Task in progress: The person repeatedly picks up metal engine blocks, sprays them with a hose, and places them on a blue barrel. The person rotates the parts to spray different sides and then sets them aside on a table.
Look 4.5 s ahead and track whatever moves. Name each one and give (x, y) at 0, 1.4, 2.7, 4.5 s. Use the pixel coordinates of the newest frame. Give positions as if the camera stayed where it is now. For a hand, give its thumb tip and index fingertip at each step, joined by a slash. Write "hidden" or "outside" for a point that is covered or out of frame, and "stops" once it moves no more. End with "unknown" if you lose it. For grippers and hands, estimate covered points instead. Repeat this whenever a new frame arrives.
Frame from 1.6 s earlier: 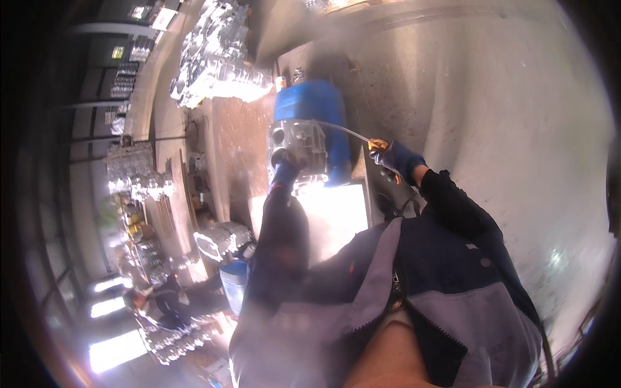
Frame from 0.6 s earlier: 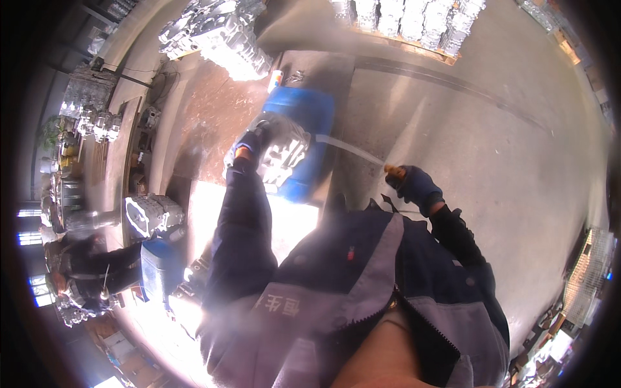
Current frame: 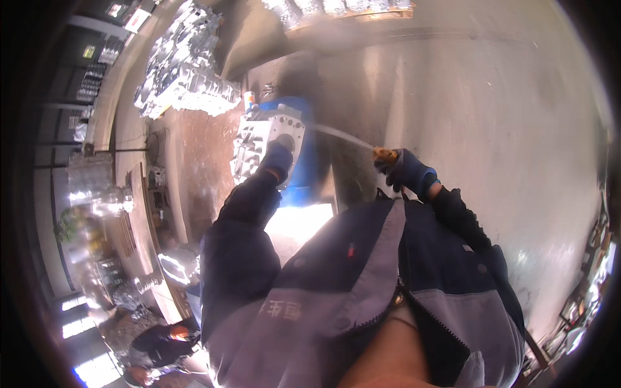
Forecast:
orange spray gun with long metal nozzle: (384, 154) (379, 159) (374, 154) (355, 143)
silver cast metal engine housing: (267, 145) (271, 145) (274, 143) (270, 164)
left hand: (289, 142)/(290, 133) (297, 156)/(296, 152) (303, 138)/(303, 129) (245, 166)/(250, 167)
right hand: (377, 165)/(380, 172) (370, 169)/(371, 169) (367, 167)/(365, 162) (363, 161)/(357, 159)

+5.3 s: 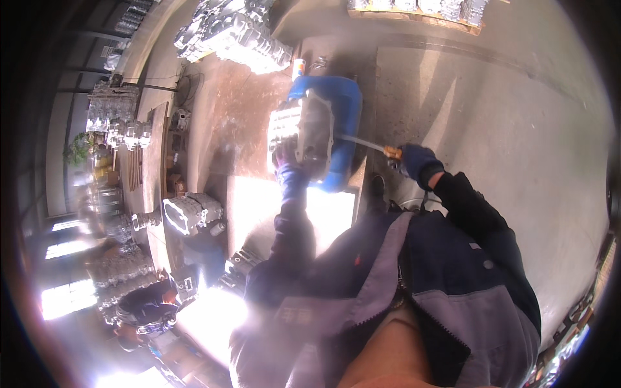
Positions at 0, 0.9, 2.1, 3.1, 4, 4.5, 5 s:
orange spray gun with long metal nozzle: (392, 152) (356, 154) (391, 183) (387, 149) (402, 147) (406, 129) (429, 96)
silver cast metal engine housing: (302, 136) (292, 138) (291, 136) (292, 137) (305, 140) (313, 142) (320, 152)
left hand: (311, 160)/(290, 138) (270, 152)/(266, 140) (258, 148)/(264, 141) (258, 149)/(264, 143) (282, 144)/(277, 141) (284, 146)/(291, 141) (298, 157)/(302, 154)
right hand: (387, 159)/(399, 158) (364, 162)/(361, 156) (386, 194)/(394, 183) (383, 159)/(391, 151) (397, 157)/(401, 161) (404, 149)/(399, 150) (431, 105)/(422, 106)

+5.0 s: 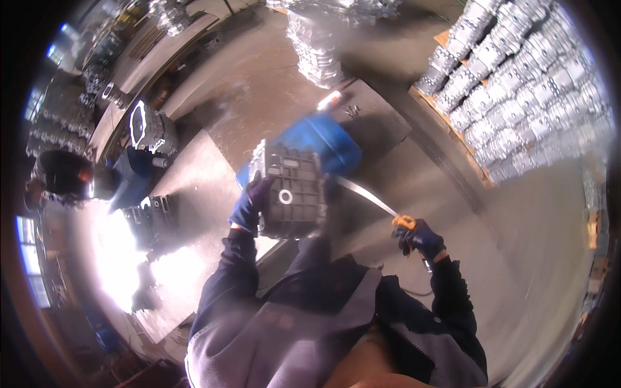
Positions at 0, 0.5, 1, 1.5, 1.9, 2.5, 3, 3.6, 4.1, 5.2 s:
orange spray gun with long metal nozzle: (404, 223) (352, 124) (405, 210) (403, 203) (364, 199) (332, 230) (321, 226) (317, 242) (369, 276) (330, 220)
silver cast metal engine housing: (287, 191) (256, 116) (285, 91) (294, 82) stops
silver cast metal engine housing: hidden hidden hidden hidden (134, 229) (134, 229) (137, 227) (156, 221) (264, 178) (272, 185)
left hand: (268, 182)/(273, 180) (247, 115)/(252, 110) (294, 87)/(286, 89) (282, 96)/(277, 100) (224, 230)/(223, 231) (146, 236)/(144, 240) (135, 219)/(131, 219) (165, 212)/(170, 210) (260, 185)/(264, 171) (229, 290)/(226, 286)
right hand: (398, 230)/(392, 224) (350, 130)/(356, 131) (396, 207)/(394, 208) (402, 199)/(393, 201) (365, 205)/(358, 198) (325, 232)/(324, 226) (311, 228)/(320, 219) (313, 245)/(312, 237) (356, 275)/(362, 261) (320, 231)/(333, 214)

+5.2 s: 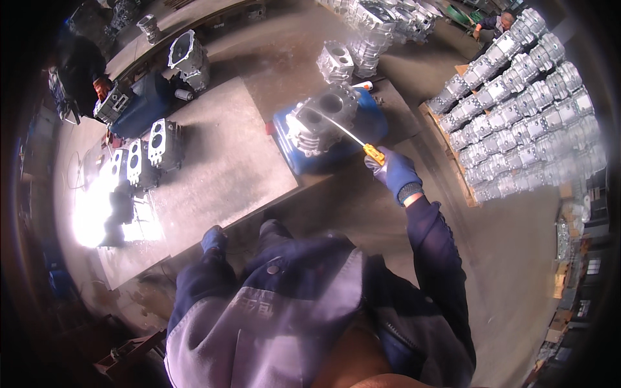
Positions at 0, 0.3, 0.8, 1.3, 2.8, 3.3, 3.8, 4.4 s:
orange spray gun with long metal nozzle: (374, 154) (388, 165) (391, 155) (358, 203) (354, 212) (368, 205) (370, 225) (349, 204)
silver cast metal engine housing: (321, 120) (321, 120) (321, 120) (329, 118) (311, 115) stops
left hand: (223, 234)/(220, 230) (231, 220)/(229, 216) (233, 203)/(234, 200) (312, 107)/(311, 102) (312, 123)/(313, 109) (318, 123)/(323, 111) (315, 109)/(322, 111) (310, 125)/(310, 117)
right hand: (365, 160)/(375, 152) (381, 171)/(390, 163) (384, 161)/(395, 159) (358, 204)/(361, 202) (351, 212)/(344, 217) (361, 199)/(352, 210) (359, 223)/(354, 222) (338, 200)/(338, 198)

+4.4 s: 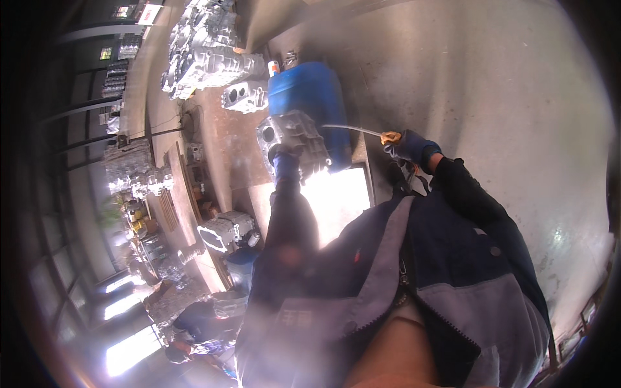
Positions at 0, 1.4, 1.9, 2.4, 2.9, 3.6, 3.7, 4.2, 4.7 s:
orange spray gun with long metal nozzle: (390, 138) (390, 137) (381, 142) (386, 128) (373, 129) (382, 136) (383, 137) (387, 115) (385, 129)
silver cast metal engine housing: (292, 145) (292, 144) (293, 145) (293, 145) (293, 145) (293, 144) (293, 144) (294, 139) (283, 135)
left hand: (300, 148)/(292, 145) (300, 147)/(291, 148) (298, 157)/(282, 150) (299, 155)/(286, 151) (305, 153)/(289, 148) (304, 151)/(291, 146) (299, 146)/(291, 142) (282, 126)/(280, 122) (305, 139)/(301, 132)
right hand: (381, 151)/(381, 145) (380, 149)/(381, 147) (380, 147)/(381, 142) (374, 137)/(380, 141) (371, 135)/(376, 141) (377, 147)/(381, 147) (380, 146)/(386, 148) (386, 133)/(393, 128) (389, 136)/(391, 139)

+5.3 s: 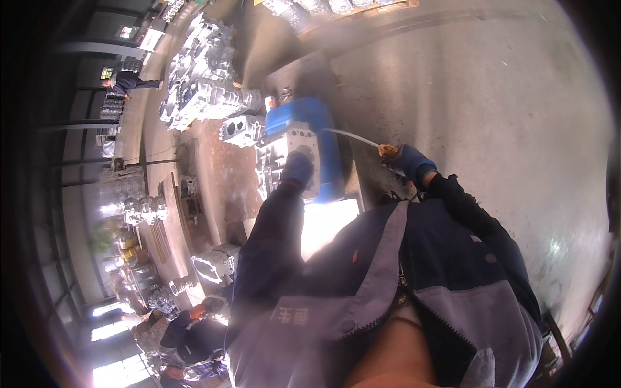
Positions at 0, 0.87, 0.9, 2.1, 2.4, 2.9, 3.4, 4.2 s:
orange spray gun with long metal nozzle: (387, 150) (380, 154) (381, 154) (375, 156) (368, 151) (371, 147) (368, 141) (365, 143)
silver cast metal engine housing: (286, 163) (288, 162) (288, 162) (287, 163) (287, 163) (287, 161) (283, 165) (272, 162)
left hand: (306, 160)/(308, 145) (307, 161)/(305, 157) (307, 160)/(305, 155) (305, 162)/(306, 153) (306, 163)/(307, 155) (308, 152)/(309, 138) (305, 166)/(304, 155) (290, 172)/(278, 172)
right hand: (380, 158)/(387, 165) (374, 158)/(383, 163) (373, 159)/(383, 165) (368, 159)/(383, 168) (365, 155)/(381, 162) (365, 156)/(378, 159) (360, 157)/(373, 160) (365, 158)/(369, 160)

